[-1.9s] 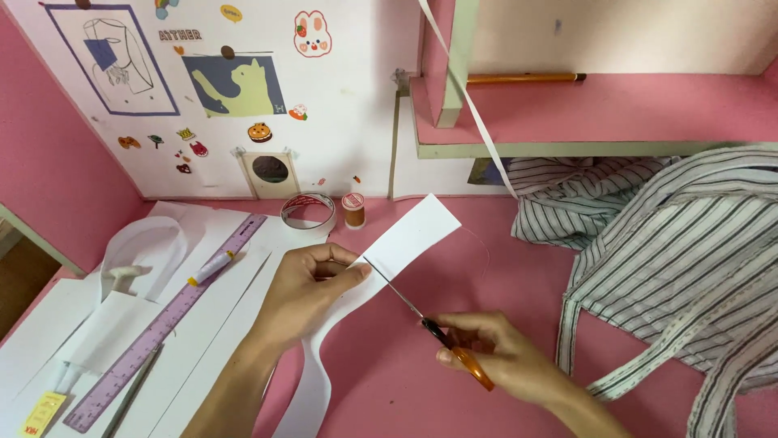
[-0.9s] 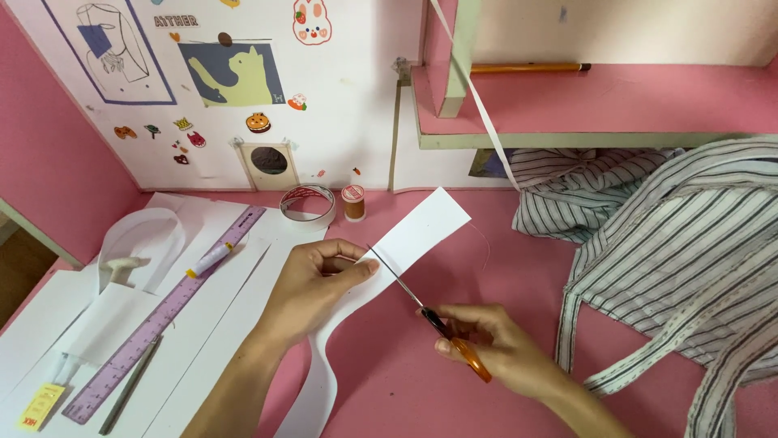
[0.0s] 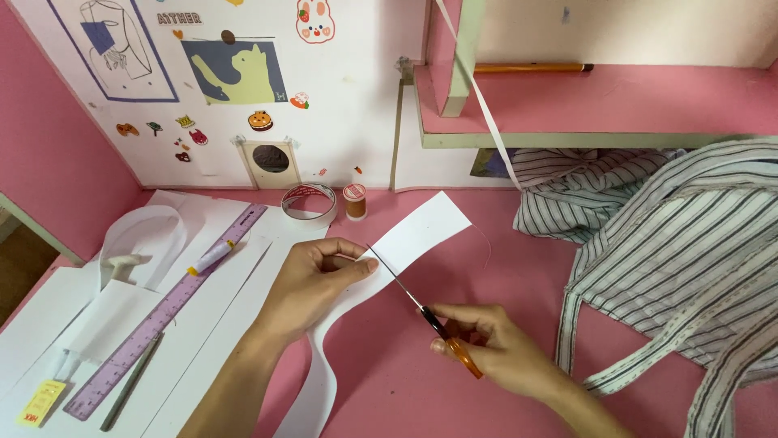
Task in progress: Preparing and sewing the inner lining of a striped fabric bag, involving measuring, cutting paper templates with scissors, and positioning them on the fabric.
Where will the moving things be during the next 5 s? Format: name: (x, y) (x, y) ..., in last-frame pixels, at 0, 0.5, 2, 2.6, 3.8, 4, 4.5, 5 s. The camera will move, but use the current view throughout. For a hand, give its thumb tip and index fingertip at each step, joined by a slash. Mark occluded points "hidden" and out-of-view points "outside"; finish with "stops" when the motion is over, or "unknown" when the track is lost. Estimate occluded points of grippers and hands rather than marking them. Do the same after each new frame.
orange-handled scissors: (430, 319) (431, 318) (460, 285) (459, 284) (444, 307) (428, 321) stops
long white paper strip: (322, 331) (320, 329) (239, 301) stops
small white paper piece: hidden hidden (399, 282) (400, 271) (352, 219) (348, 217) (369, 228) (370, 230)
left hand: (376, 263)/(375, 262) (377, 266)/(374, 263) (391, 312)/(403, 252) (416, 285)/(398, 231) (350, 235)/(345, 218) (344, 232)/(345, 224) (361, 239)/(367, 245) (362, 242)/(367, 244)
right hand: (430, 347)/(418, 311) (430, 348)/(417, 314) (450, 304)/(450, 283) (448, 306)/(446, 287) (439, 331)/(429, 298) (433, 347)/(413, 313) (421, 352)/(415, 312) (419, 353)/(415, 314)

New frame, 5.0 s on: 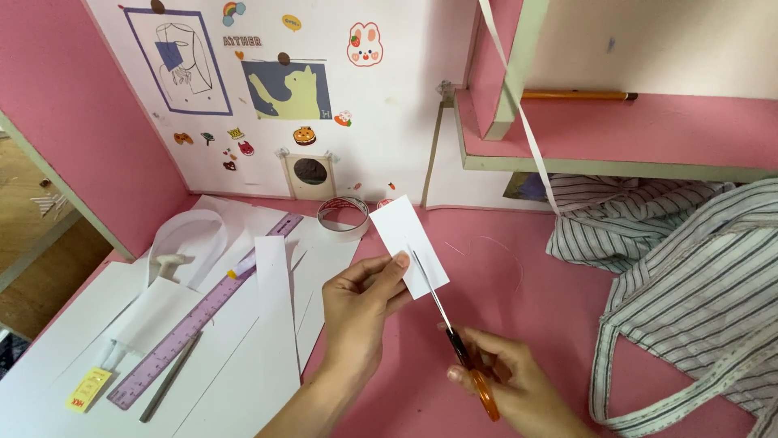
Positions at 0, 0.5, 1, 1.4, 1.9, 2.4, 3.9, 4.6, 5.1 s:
small white paper piece: (410, 246) (409, 246) (409, 246) (410, 248) (411, 250) (410, 247) (432, 259) (440, 279) (438, 279)
left hand: (402, 258)/(405, 259) (402, 258)/(404, 259) (401, 258)/(404, 259) (403, 260)/(406, 260) (403, 260)/(407, 260) (403, 257)/(405, 261) (412, 263)/(416, 262) (427, 277)/(432, 274) (425, 275)/(431, 274)
right hand: (449, 373)/(446, 333) (450, 374)/(447, 328) (450, 370)/(439, 328) (450, 370)/(441, 330) (450, 370)/(442, 328) (446, 371)/(444, 323) (483, 357)/(429, 345) (455, 363)/(451, 343) (451, 363)/(445, 332)

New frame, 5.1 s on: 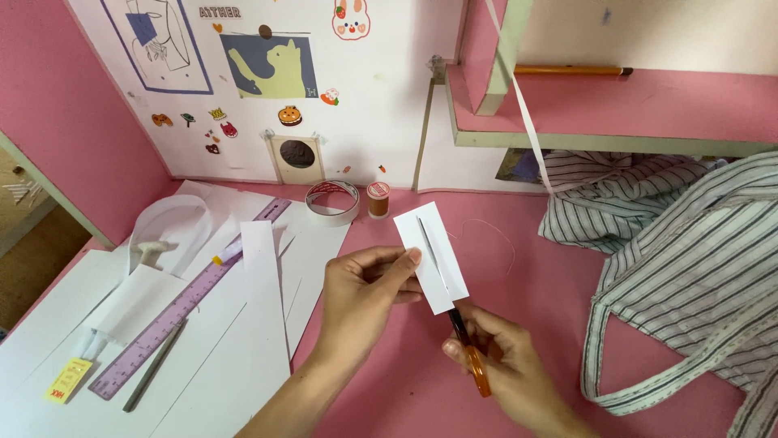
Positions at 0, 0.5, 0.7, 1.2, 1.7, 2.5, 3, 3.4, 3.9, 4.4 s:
small white paper piece: (430, 258) (426, 260) (419, 266) (428, 280) (427, 278) stops
left hand: (417, 254)/(423, 254) (414, 250)/(420, 254) (400, 240)/(407, 253) (415, 250)/(424, 261) (414, 252)/(424, 258) (412, 250)/(422, 259) stops
right hand: (444, 343)/(438, 313) (443, 346)/(436, 316) (442, 351)/(432, 322) (451, 347)/(442, 313) (447, 348)/(438, 314) (442, 347)/(432, 314) (438, 346)/(437, 341) (443, 346)/(433, 319) stops

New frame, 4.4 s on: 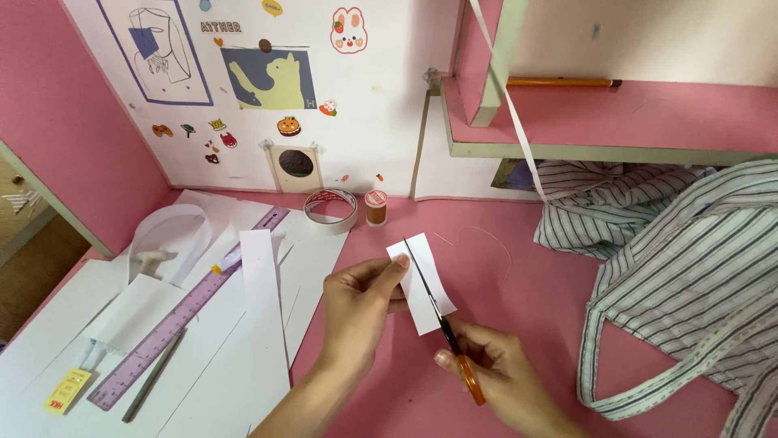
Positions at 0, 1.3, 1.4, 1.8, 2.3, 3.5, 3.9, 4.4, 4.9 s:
orange-handled scissors: (446, 328) (487, 305) (490, 300) (486, 282) (475, 262) (455, 288) (497, 280) (481, 287) (446, 312)
small white paper piece: (419, 283) (412, 259) (411, 259) (413, 257) (414, 274) (438, 297) (419, 264) (440, 280) (387, 232)
left hand: (406, 259)/(416, 270) (425, 308)/(429, 297) (390, 293)/(405, 294) (399, 279)/(390, 280) (400, 280)/(392, 258) (439, 292)/(409, 307) (424, 283)/(428, 286) (447, 298)/(450, 300) (394, 251)/(396, 257)
right hand: (436, 355)/(428, 325) (489, 332)/(485, 294) (498, 326)/(487, 291) (502, 306)/(507, 257) (479, 285)/(483, 252) (447, 320)/(461, 295) (475, 300)/(498, 295) (459, 308)/(480, 286) (440, 333)/(431, 300)

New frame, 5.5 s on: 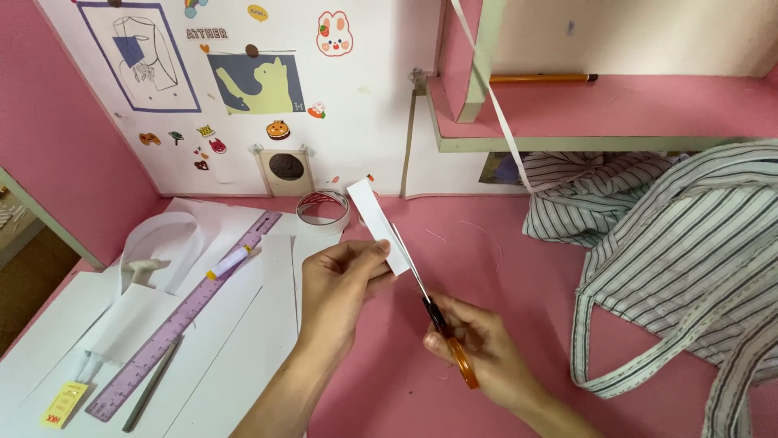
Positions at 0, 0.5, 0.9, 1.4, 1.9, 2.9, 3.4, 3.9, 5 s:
orange-handled scissors: (433, 310) (433, 310) (433, 311) (434, 311) (440, 313) (444, 313) (443, 314) (437, 318) (444, 322)
small white paper piece: (379, 227) (379, 227) (379, 227) (381, 227) (381, 228) (410, 256) (408, 259) (399, 266) (413, 276)
left hand: (385, 244)/(389, 252) (385, 244)/(389, 254) (385, 244)/(388, 252) (386, 244)/(391, 253) (389, 244)/(390, 251) (416, 270)/(408, 287) (390, 250)/(397, 250) (388, 242)/(397, 253) (403, 252)/(410, 265)
right hand: (427, 340)/(419, 298) (425, 337)/(419, 299) (419, 339)/(415, 301) (417, 341)/(416, 301) (431, 336)/(418, 303) (426, 333)/(418, 298) (428, 331)/(423, 321) (423, 338)/(416, 313) (425, 335)/(415, 305)

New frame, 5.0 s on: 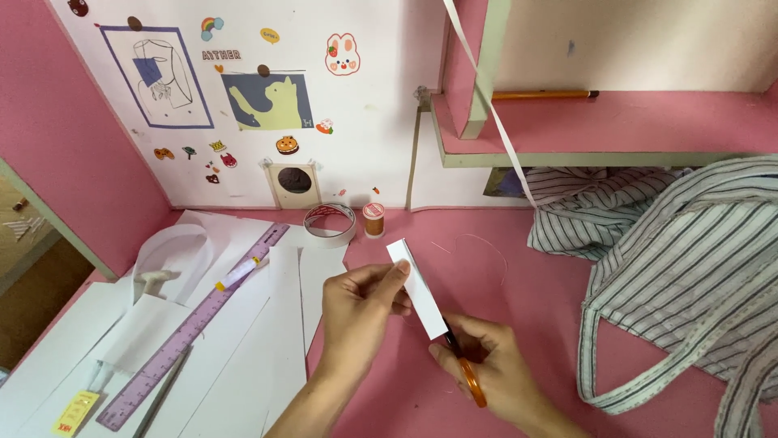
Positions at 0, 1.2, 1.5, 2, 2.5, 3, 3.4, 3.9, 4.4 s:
small white paper piece: (417, 290) (421, 292) (420, 292) (422, 293) (419, 294) (418, 292) (420, 294) (426, 302) (427, 303)
left hand: (408, 267)/(414, 279) (412, 268)/(417, 284) (413, 268)/(418, 278) (411, 267)/(418, 281) (411, 268)/(418, 279) (408, 268)/(416, 279) (409, 269)/(416, 284) (416, 277)/(424, 294) (418, 277)/(424, 295)
right hand: (430, 349)/(419, 318) (429, 353)/(421, 320) (428, 354)/(418, 320) (427, 353)/(417, 330) (425, 351)/(417, 338) (423, 350)/(414, 328) (430, 346)/(422, 327) (427, 352)/(420, 321) (425, 345)/(417, 319)

